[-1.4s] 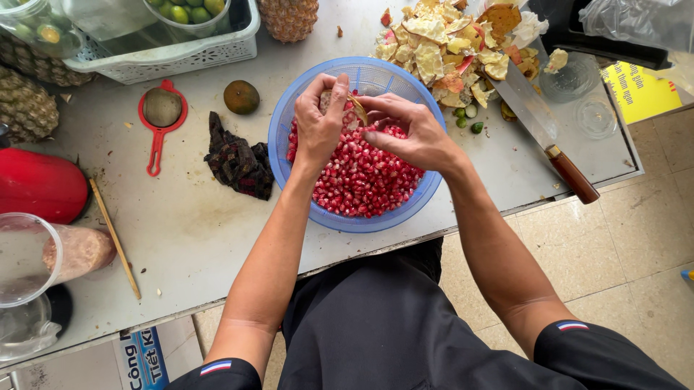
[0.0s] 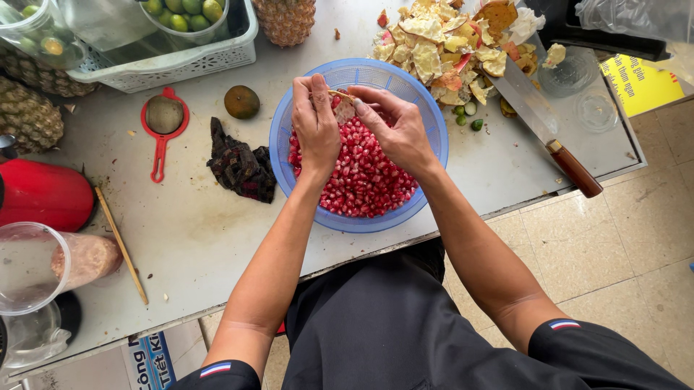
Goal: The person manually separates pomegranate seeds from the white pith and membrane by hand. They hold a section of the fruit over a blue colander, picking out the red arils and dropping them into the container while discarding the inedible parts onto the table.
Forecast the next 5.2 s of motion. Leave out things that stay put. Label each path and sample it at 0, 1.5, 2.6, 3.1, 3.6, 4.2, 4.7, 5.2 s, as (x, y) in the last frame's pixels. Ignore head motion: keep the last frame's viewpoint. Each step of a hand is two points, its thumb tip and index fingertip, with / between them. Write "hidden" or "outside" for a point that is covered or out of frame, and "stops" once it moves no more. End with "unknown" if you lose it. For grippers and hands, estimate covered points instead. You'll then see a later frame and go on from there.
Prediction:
pomegranate section: (342, 106) (364, 100) (352, 106) (356, 97) (353, 92) stops
brown pomegranate rind piece: (343, 96) (380, 113) hidden hidden hidden hidden hidden hidden
left hand: (315, 78)/(324, 93) (364, 107)/(363, 81) (342, 88)/(362, 86) (358, 101)/(344, 59) (357, 100)/(349, 77) (346, 95)/(340, 77) stops
right hand: (358, 109)/(350, 89) (380, 89)/(376, 92) (465, 43)/(457, 32) (373, 110)/(368, 92) (372, 96)/(368, 96) (370, 104)/(369, 92) (373, 106)/(370, 90) (374, 105)/(373, 88)

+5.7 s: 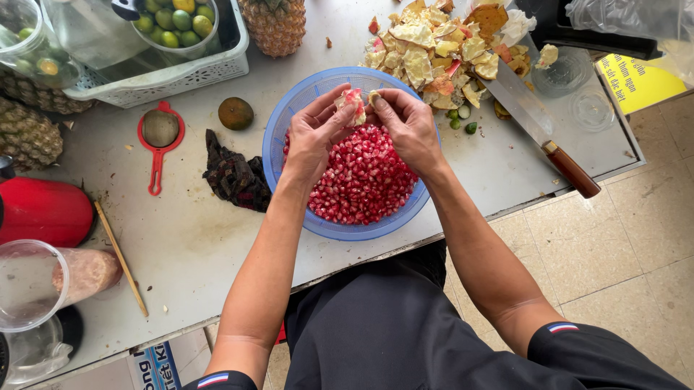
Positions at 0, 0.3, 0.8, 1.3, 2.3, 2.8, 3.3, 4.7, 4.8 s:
pomegranate section: (350, 107) (352, 116) (342, 124) (350, 126) (367, 114) (361, 114) (357, 117) (354, 102) (356, 103)
left hand: (350, 111)/(349, 86) (338, 98)/(351, 101) (334, 92)/(345, 123) (342, 102)/(356, 116) (361, 120)/(360, 97) (359, 120)/(360, 96) (343, 113)/(362, 97) (353, 117)/(351, 94) (351, 114)/(352, 92)
right hand: (375, 103)/(367, 98) (425, 58)/(428, 42) (353, 120)/(350, 113) (377, 94)/(377, 94) (374, 96)/(370, 90) (374, 101)/(373, 104) (431, 53)/(427, 49) (368, 98)/(364, 89) (369, 97)/(363, 88)

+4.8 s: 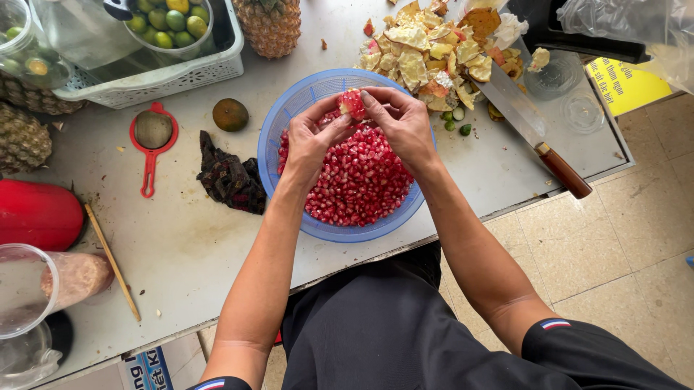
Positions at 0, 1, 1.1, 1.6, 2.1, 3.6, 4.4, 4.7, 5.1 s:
left hand: (346, 116)/(347, 94) (351, 123)/(343, 86) (351, 123)/(344, 86) (346, 113)/(339, 88) (350, 119)/(346, 94) (353, 122)/(348, 95) (336, 116)/(348, 95) (333, 114)/(342, 91) (333, 111)/(334, 93)
right hand: (364, 99)/(358, 90) (422, 57)/(428, 42) (397, 80)/(393, 71) (358, 99)/(355, 99) (356, 104)/(354, 105) (364, 102)/(358, 103) stops

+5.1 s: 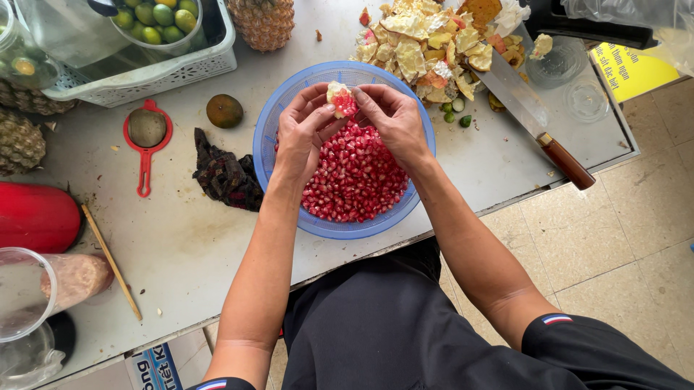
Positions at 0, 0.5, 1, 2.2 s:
right hand: (360, 96)/(352, 94) (368, 93)/(359, 95) (362, 99)/(356, 94) (348, 102)/(346, 92)

